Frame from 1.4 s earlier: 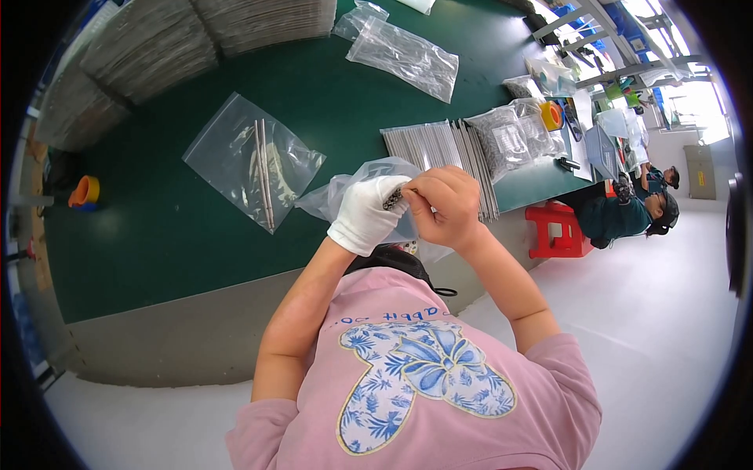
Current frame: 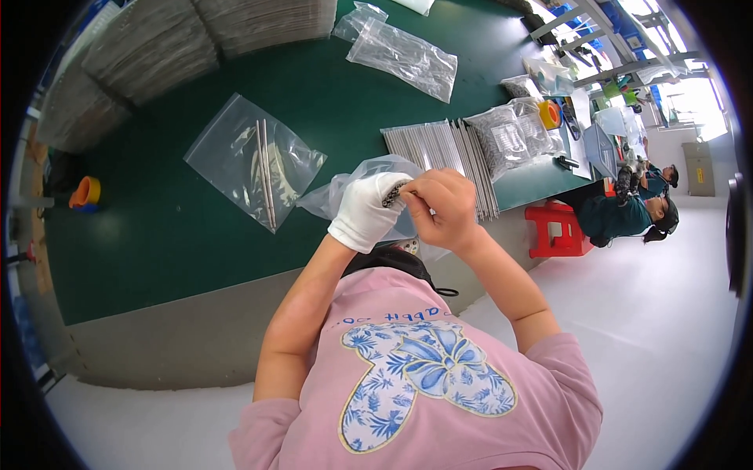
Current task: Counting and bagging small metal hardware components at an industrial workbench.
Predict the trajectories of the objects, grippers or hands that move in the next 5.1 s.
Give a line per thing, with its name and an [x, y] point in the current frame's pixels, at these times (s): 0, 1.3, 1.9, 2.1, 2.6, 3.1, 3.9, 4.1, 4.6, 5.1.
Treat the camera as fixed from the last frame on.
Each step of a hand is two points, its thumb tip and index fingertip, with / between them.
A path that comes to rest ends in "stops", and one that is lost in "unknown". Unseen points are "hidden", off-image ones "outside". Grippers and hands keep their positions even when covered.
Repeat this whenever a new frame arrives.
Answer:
right hand: [409, 192]/[411, 194] [410, 194]/[414, 195] [401, 191]/[406, 191] [402, 194]/[406, 195] [407, 191]/[411, 192] [402, 197]/[404, 199] [402, 202]/[404, 202] [399, 207]/[402, 207] [402, 204]/[405, 203] [402, 198]/[406, 197]

